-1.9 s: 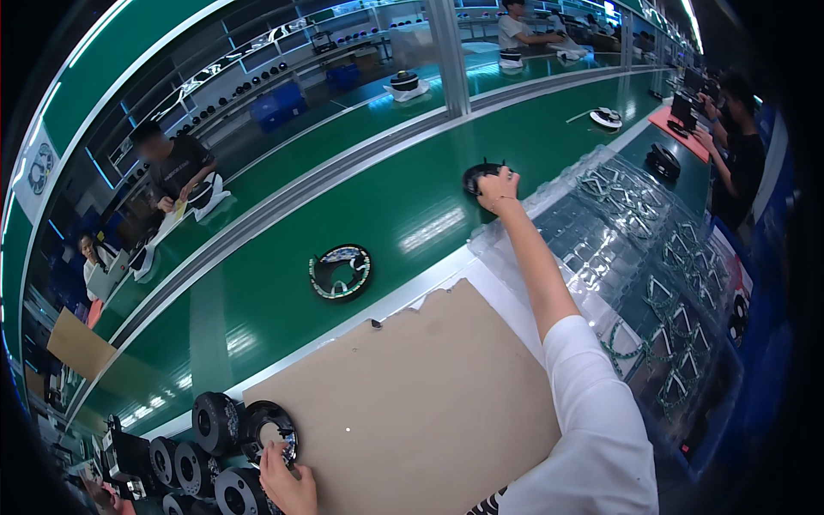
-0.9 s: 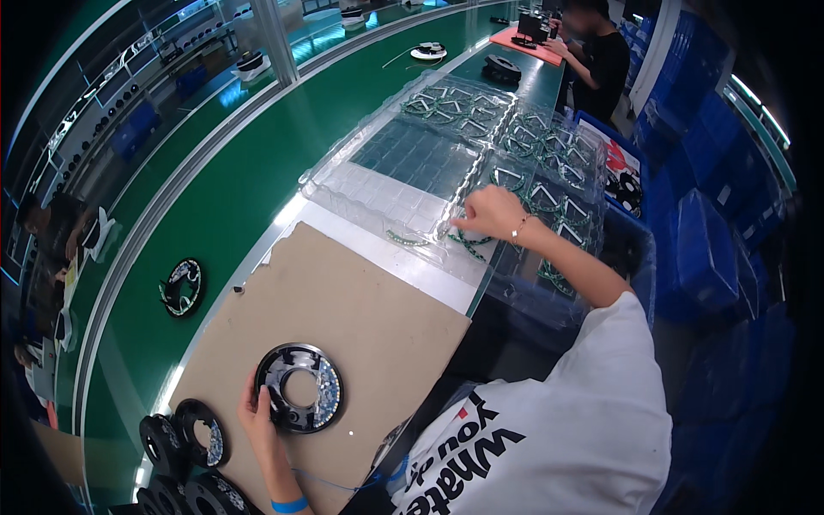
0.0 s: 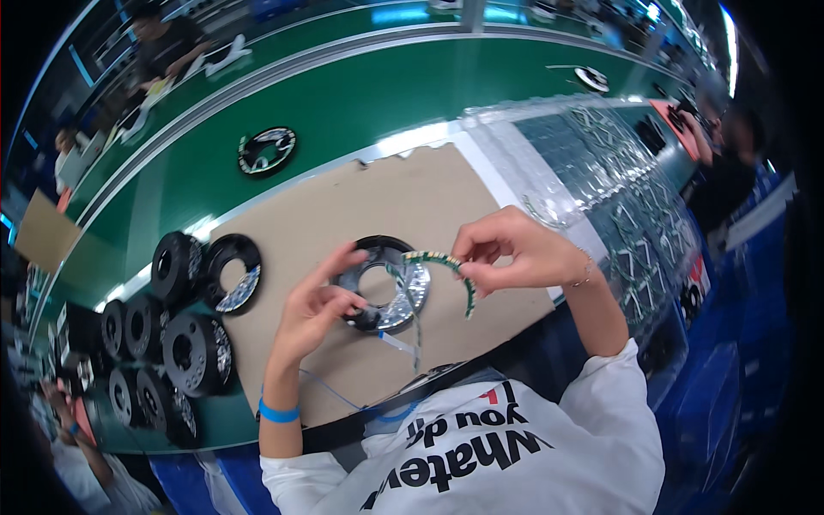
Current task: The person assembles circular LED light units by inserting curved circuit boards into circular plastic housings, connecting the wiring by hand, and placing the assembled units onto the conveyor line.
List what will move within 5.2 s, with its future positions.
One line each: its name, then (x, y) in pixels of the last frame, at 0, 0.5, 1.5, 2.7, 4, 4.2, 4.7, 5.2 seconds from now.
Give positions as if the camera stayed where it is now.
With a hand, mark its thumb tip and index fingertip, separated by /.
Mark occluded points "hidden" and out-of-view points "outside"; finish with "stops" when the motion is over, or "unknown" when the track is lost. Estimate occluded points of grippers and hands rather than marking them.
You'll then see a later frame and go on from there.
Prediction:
black ring-shaped lamp housing: (379, 283) (379, 283) (379, 283) (372, 323) (365, 326) stops
curved green LED boards with ribbon cable: (425, 261) (358, 246) (363, 272) (364, 282) (359, 283) hidden hidden hidden
left hand: (348, 303)/(348, 246) (345, 289)/(352, 281) (331, 287)/(337, 273) (326, 312)/(349, 286) (339, 304)/(335, 248) (342, 301)/(336, 259) (325, 302)/(308, 276) (334, 367)/(332, 346)
right hand: (465, 272)/(462, 270) (391, 247)/(386, 253) (405, 282)/(389, 269) (412, 318)/(380, 287) (379, 312)/(360, 302) (364, 317)/(350, 325) (355, 326)/(335, 315) (355, 326)/(333, 313)

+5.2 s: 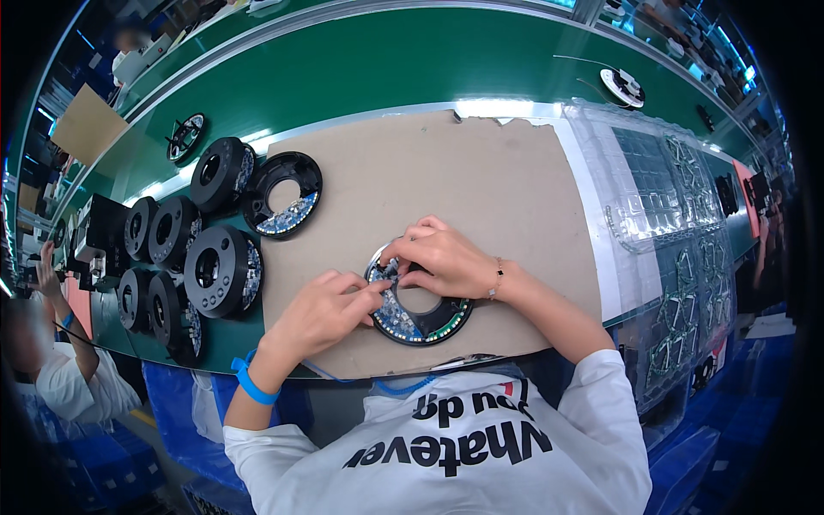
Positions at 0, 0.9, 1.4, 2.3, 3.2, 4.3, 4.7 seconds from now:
left hand: (369, 320)/(375, 298) (394, 286)/(359, 279) (379, 289)/(347, 276) (393, 332)/(356, 308) stops
right hand: (404, 282)/(387, 263) (399, 285)/(388, 268) (404, 282)/(403, 278) stops

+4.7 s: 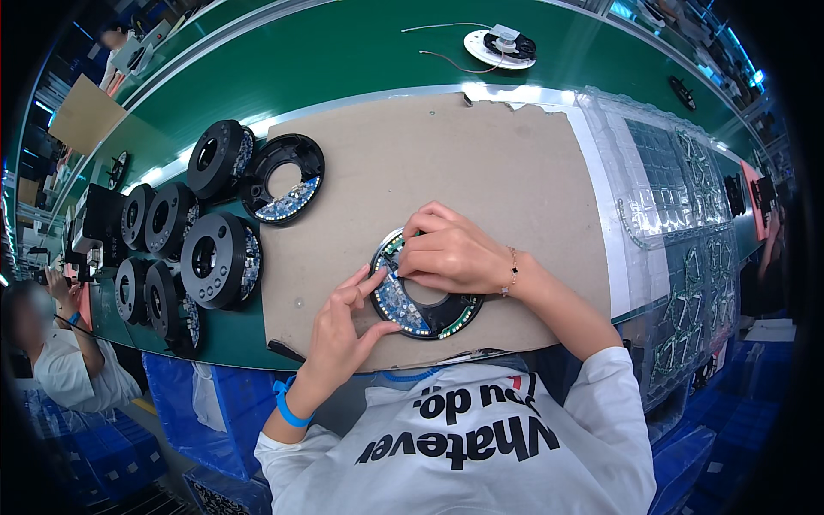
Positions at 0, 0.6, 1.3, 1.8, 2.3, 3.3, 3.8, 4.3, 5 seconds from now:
black ring-shaped lamp housing: (427, 285) (427, 283) (427, 284) (432, 279) (430, 280) (485, 38) (466, 25) (435, 31) (435, 31)
black ring-shaped lamp housing: (681, 93) (681, 93) (681, 93) (681, 93) (681, 93) (681, 93) (681, 93) (625, 50) (489, 159)
curved green LED boards with ribbon cable: (438, 239) (437, 239) (437, 240) (438, 230) (439, 231) (484, 59) (461, 43) (427, 51) (427, 51)
left hand: (400, 326)/(360, 302) (400, 326)/(361, 302) (412, 334)/(396, 314) (403, 350)/(377, 308) (430, 330)/(401, 261) (402, 228)/(361, 188) (408, 242)/(381, 204) (408, 261)/(380, 225) (417, 264)/(372, 186)
right hand: (414, 279)/(409, 271) (415, 280)/(408, 272) (414, 279)/(409, 271) (433, 248)/(420, 218) (462, 259)/(463, 226) (514, 58)/(512, 65) (496, 50)/(509, 55) (609, 90)/(617, 68) (517, 203)/(519, 199)

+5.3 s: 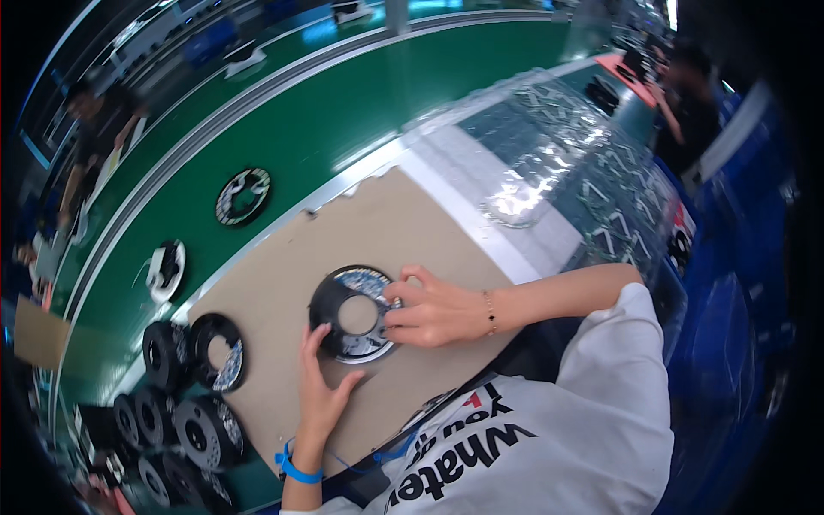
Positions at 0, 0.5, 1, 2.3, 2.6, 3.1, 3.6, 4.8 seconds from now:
black ring-shaped lamp housing: (357, 314) (349, 321) (352, 324) (340, 345) (347, 344) stops
curved green LED boards with ribbon cable: hidden (585, 197) (597, 172) (369, 347) (344, 330) (317, 305) (333, 300) (333, 306)
left hand: (360, 373)/(318, 330) (336, 373)/(332, 361) (342, 379)/(335, 362) (328, 298)/(333, 292) (350, 300)/(360, 284) (315, 362)/(322, 356) (305, 327)/(301, 316) (323, 356)/(317, 322)
right hand: (408, 334)/(400, 330) (581, 204)/(581, 192) (603, 174)/(603, 168) (402, 321)/(392, 316) (384, 324)/(372, 318) (368, 319)/(351, 307) (387, 311)/(362, 292) (377, 322)/(354, 302)

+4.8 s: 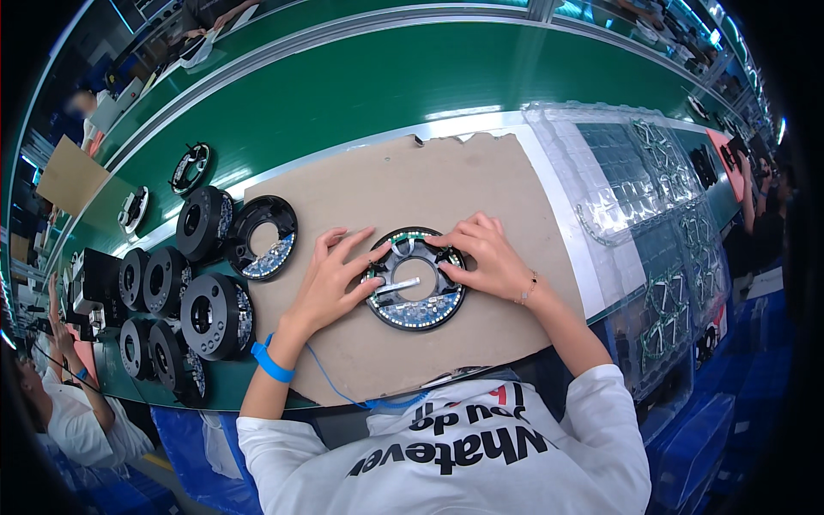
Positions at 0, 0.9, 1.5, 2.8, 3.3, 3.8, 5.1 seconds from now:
black ring-shaped lamp housing: (415, 279) (405, 292) (410, 306) stops
curved green LED boards with ribbon cable: (411, 237) (409, 248) (446, 328) stops
left hand: (377, 282)/(387, 246) (368, 274)/(378, 232) (384, 272)/(383, 235) (367, 334)/(367, 314) (376, 305)/(338, 294) (369, 304)/(333, 293) (383, 342)/(343, 329)
right hand: (445, 271)/(432, 243) (436, 270)/(428, 253) (396, 293)/(383, 290) (392, 306)/(386, 296) (393, 305)/(384, 294) (392, 307)/(389, 298) (397, 306)/(395, 302)

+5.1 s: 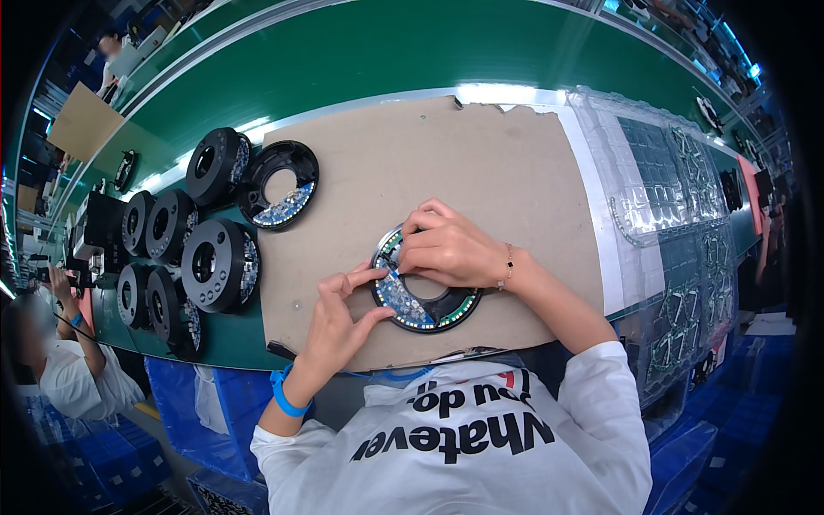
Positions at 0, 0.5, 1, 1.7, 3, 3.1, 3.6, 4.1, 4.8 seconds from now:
black ring-shaped lamp housing: (426, 278) (423, 278) (422, 277) (425, 280) (432, 45) stops
black ring-shaped lamp housing: (279, 185) (279, 185) (279, 185) (279, 185) (277, 188) (286, 187) (409, 236) (423, 233) (427, 245)
curved green LED boards with ribbon cable: (463, 305) (461, 304) (459, 304) (461, 310) (431, 59) stops
curved green LED boards with ribbon cable: hidden hidden hidden hidden hidden hidden (701, 308) (676, 296) (535, 292)
left hand: (391, 309)/(352, 290) (392, 309)/(353, 286) (392, 311)/(355, 288) (398, 316)/(391, 306) (362, 305)/(339, 279) (349, 303)/(318, 277) (372, 294)/(364, 239) (378, 286)/(375, 234) (464, 250)/(477, 224)
right hand: (412, 272)/(409, 269) (411, 274)/(408, 270) (408, 273)/(408, 271) (407, 275)/(408, 266) (304, 196)/(295, 182) (309, 184)/(309, 180) (550, 246)/(541, 222) (676, 285)/(681, 299) (501, 307)/(506, 282)

